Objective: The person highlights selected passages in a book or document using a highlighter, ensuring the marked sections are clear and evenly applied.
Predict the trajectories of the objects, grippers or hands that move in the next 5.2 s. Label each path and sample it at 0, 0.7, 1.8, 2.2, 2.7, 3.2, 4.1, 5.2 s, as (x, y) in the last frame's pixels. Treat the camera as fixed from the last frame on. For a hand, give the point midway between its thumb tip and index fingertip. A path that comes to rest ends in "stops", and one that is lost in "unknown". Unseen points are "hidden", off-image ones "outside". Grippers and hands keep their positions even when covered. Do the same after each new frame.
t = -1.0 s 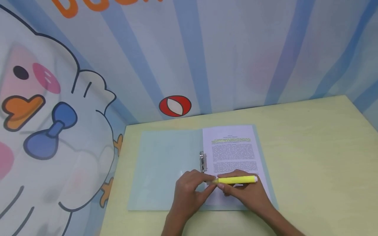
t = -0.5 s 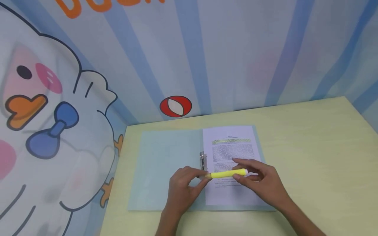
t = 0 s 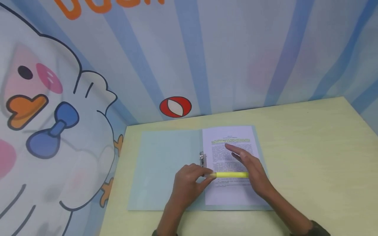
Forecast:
yellow highlighter: (229, 174) (232, 174) (233, 175) (232, 175) (230, 174) (228, 173) (233, 169) (248, 152)
right hand: (230, 148) (233, 143) (231, 145) (230, 145) (226, 149) (226, 168) (228, 167) (243, 150)

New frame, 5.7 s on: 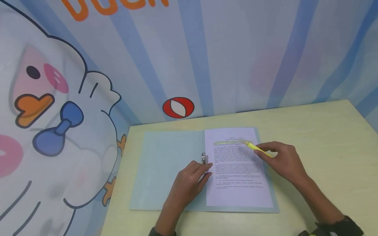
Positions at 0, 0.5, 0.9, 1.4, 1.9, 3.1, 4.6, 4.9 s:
yellow highlighter: (256, 148) (262, 145) (265, 144) (270, 143) (274, 142) (279, 142) stops
right hand: (251, 148) (257, 144) (259, 143) (263, 141) (266, 141) (272, 141) (276, 143) (275, 143)

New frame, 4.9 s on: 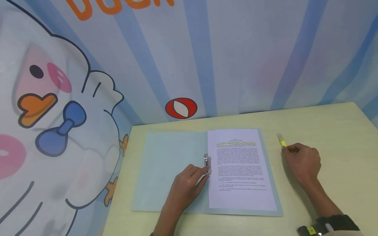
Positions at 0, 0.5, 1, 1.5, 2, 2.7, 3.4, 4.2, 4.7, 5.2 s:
left hand: (207, 168) (204, 169) (198, 166) (192, 162) (183, 159) (166, 158) (154, 163) (147, 171) stops
right hand: (279, 145) (279, 145) (279, 145) (262, 146) (251, 156) (250, 162) (251, 164) (252, 166) unknown

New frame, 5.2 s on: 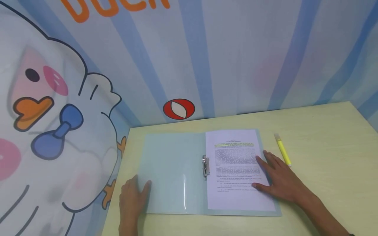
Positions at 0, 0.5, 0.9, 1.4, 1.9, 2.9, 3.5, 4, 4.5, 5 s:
light blue folder with printed pages: (204, 171) (204, 172) (204, 171) (204, 171) (204, 172) (205, 172) (205, 172) (208, 172) (213, 171) (220, 170)
left hand: (146, 174) (144, 172) (141, 170) (139, 168) (139, 166) (142, 163) (141, 161) (146, 160) (157, 159) (171, 157)

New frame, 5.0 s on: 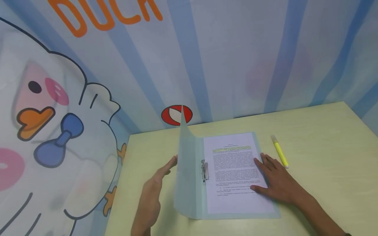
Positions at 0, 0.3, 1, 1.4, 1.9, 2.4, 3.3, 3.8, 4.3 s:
light blue folder with printed pages: (217, 173) (221, 173) (227, 172) (228, 171) (230, 170) (231, 170) (233, 171) stops
left hand: (168, 161) (177, 163) (192, 167) (198, 168) (204, 171) (208, 174) (215, 177) (219, 180) (221, 182)

